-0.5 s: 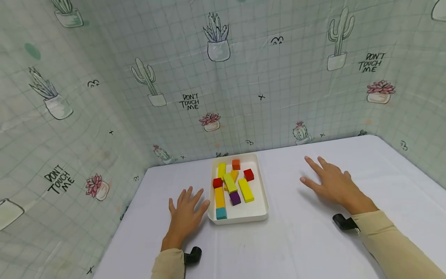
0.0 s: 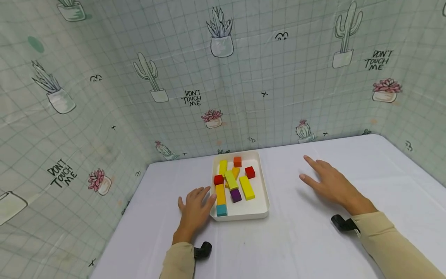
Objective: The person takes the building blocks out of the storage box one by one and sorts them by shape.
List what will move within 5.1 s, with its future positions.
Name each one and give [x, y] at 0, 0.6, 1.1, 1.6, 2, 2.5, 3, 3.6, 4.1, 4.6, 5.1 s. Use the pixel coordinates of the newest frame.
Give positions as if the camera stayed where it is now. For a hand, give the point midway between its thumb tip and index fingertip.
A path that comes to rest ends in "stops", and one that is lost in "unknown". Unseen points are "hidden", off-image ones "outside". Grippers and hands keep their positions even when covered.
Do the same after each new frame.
right hand: [303, 166] [301, 166] [299, 167] [289, 167] [280, 165] [264, 162] [250, 163] [238, 170] [234, 175] stops

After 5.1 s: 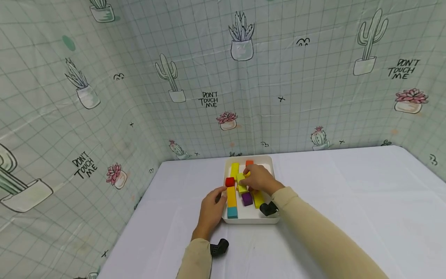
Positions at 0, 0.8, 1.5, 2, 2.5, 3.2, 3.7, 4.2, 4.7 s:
yellow rectangular block: [242, 183] [243, 182] [242, 178] [252, 178] [260, 173] [277, 170] [287, 172] [293, 179] [288, 181]
right hand: [243, 179] [244, 177] [241, 169] [251, 172] [259, 168] [275, 164] [287, 168] [293, 173] [289, 174]

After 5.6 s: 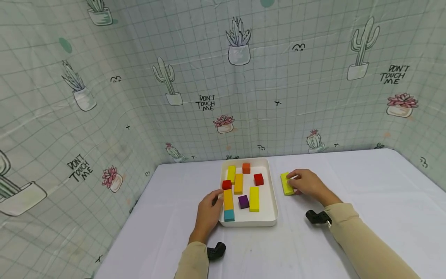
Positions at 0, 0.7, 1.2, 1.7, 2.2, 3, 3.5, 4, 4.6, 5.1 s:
right hand: [288, 179] [290, 178] [289, 170] [279, 173] [268, 176] [254, 188] [252, 192] [250, 194] stops

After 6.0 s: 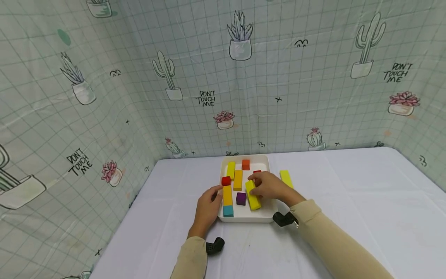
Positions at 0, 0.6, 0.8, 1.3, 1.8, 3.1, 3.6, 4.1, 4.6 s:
yellow rectangular block: [253, 195] [254, 189] [256, 186] [266, 183] [277, 179] [294, 180] stops
right hand: [250, 186] [254, 179] [258, 176] [268, 171] [279, 170] [297, 173] stops

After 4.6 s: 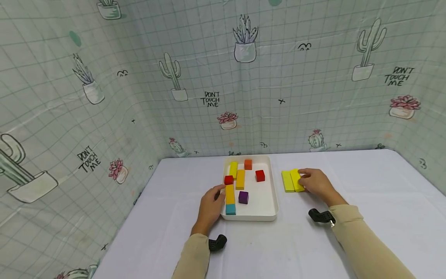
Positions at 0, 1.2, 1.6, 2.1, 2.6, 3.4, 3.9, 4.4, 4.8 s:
right hand: [299, 176] [299, 171] [287, 170] [269, 169] [254, 167] [245, 173] [243, 175] stops

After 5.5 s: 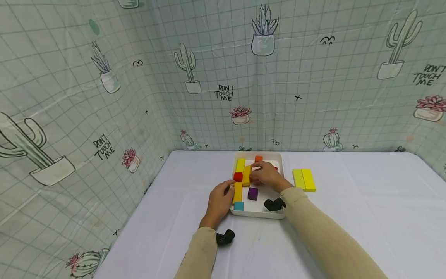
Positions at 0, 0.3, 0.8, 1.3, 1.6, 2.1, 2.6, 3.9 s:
orange-yellow rectangular block: [247, 176] [247, 176] [248, 176] [251, 171] [256, 170] [267, 166] [274, 166] [302, 171]
right hand: [252, 170] [250, 171] [250, 170] [253, 166] [259, 165] [272, 162] [277, 161] [305, 168]

